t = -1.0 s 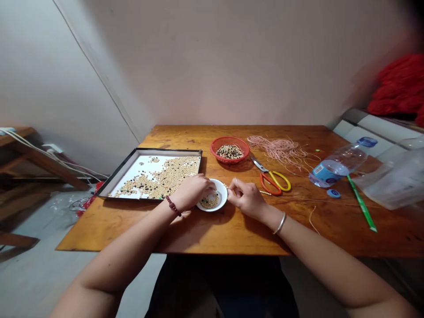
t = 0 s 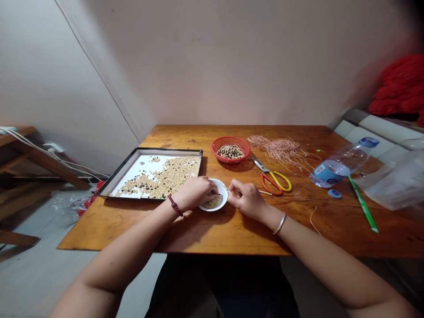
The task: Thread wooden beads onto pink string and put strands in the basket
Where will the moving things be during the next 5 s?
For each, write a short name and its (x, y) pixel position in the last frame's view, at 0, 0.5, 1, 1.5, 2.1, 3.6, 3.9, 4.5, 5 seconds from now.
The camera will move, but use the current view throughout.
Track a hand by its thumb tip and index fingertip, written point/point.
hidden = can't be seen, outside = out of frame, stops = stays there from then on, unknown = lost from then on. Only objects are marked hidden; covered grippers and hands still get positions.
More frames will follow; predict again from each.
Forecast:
left hand: (217, 195)/(213, 194) (216, 195)/(213, 195) (216, 195)/(210, 196) (222, 184)/(220, 185) (223, 183)/(220, 184) (222, 184)/(222, 184) (222, 181)/(216, 175) (222, 182)/(213, 177) (220, 182)/(219, 182)

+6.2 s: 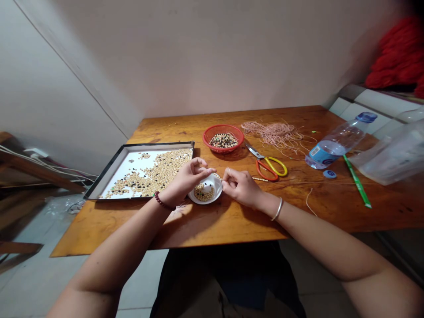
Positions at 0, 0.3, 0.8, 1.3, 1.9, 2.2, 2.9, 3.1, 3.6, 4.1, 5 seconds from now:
pink string with wooden beads: (219, 178) (219, 177) (219, 178) (219, 178) (220, 178) (225, 182) (220, 176) (229, 176) (227, 177) (227, 176) (229, 180)
left hand: (216, 171)/(208, 167) (215, 170)/(207, 167) (215, 170)/(208, 167) (215, 171)/(209, 168) (217, 172)/(211, 170) (224, 183)/(220, 181) (216, 173)/(214, 173) (210, 180)/(210, 180) (213, 193)/(211, 191) (211, 184)/(211, 185) (215, 181)/(211, 182)
right hand: (223, 184)/(227, 186) (223, 184)/(227, 186) (223, 185)/(227, 187) (223, 184)/(226, 186) (217, 186)/(225, 178) (216, 188)/(223, 181) (220, 172)/(222, 180) (225, 169)/(226, 175) (223, 173)/(224, 177) (222, 172)/(228, 177) (222, 182)/(226, 184)

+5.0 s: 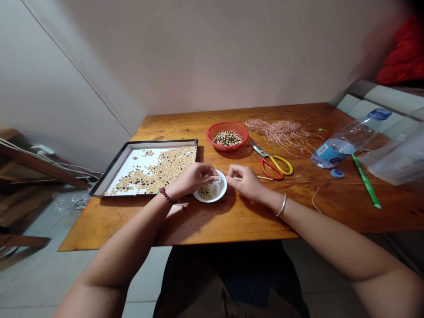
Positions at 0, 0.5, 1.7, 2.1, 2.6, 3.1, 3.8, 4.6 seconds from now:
pink string with wooden beads: (234, 178) (233, 179) (228, 172) (229, 177) (230, 175) stops
left hand: (219, 179)/(216, 180) (223, 182)/(219, 181) (222, 175)/(216, 167) (227, 180)/(222, 175) (221, 177)/(223, 176) (216, 173)/(214, 173) (218, 191)/(216, 190) (216, 189)/(215, 191)
right hand: (226, 180)/(231, 181) (224, 179)/(228, 182) (229, 174)/(235, 178) (227, 176)/(232, 181) (227, 168)/(231, 176) (226, 170)/(230, 173) (229, 168)/(233, 172) (229, 172)/(229, 171)

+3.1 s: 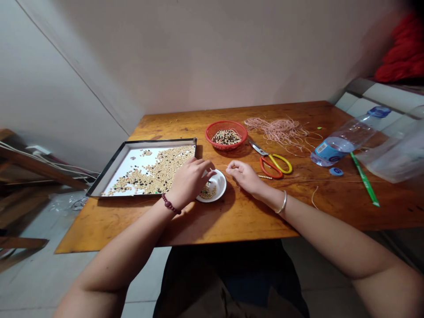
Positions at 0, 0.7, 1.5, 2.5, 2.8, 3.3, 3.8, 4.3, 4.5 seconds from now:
left hand: (215, 173)/(212, 172) (217, 191)/(215, 190) (216, 189)/(214, 190) (219, 177)/(217, 179) (220, 177)/(217, 179) (220, 176)/(216, 180) (221, 177)/(219, 179) (220, 175)/(219, 176) (220, 175)/(219, 175)
right hand: (225, 169)/(229, 172) (228, 167)/(232, 172) (228, 172)/(228, 170) (226, 178)/(229, 178) (226, 178)/(229, 178) (226, 178)/(228, 178) (222, 181)/(218, 174) (224, 176)/(227, 176) (225, 176)/(228, 176)

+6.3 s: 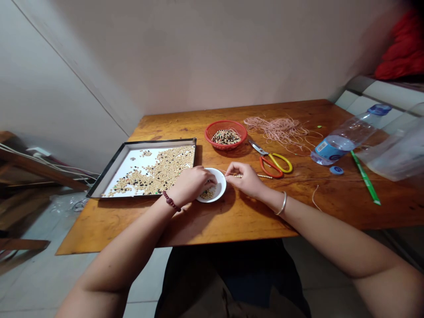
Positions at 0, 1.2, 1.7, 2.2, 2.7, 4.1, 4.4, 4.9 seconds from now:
left hand: (215, 184)/(213, 184) (224, 175)/(222, 174) (224, 174)/(222, 174) (224, 175)/(224, 176) (225, 176)/(223, 176) (218, 177)/(217, 177) (224, 175)/(223, 173) (225, 175)/(223, 172)

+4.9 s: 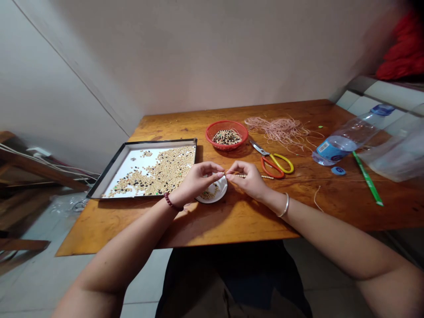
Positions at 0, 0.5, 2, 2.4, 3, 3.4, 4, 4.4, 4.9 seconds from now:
pink string with wooden beads: (234, 175) (235, 174) (229, 171) (220, 163) (219, 166) (220, 172) (218, 165) (220, 167) (228, 174)
left hand: (226, 176)/(224, 173) (227, 176)/(223, 175) (219, 168)/(217, 171) (205, 159)/(205, 164) (212, 159)/(210, 160) (219, 165)/(218, 163) (223, 170)/(224, 168) (224, 172)/(224, 171) (222, 181)/(223, 181)
right hand: (226, 176)/(229, 176) (226, 174)/(229, 175) (235, 159)/(229, 169) (232, 164)/(230, 171) (226, 172)/(225, 178) (223, 177)/(222, 182) (222, 177)/(221, 181) (232, 165)/(229, 168) (232, 166)/(228, 168)

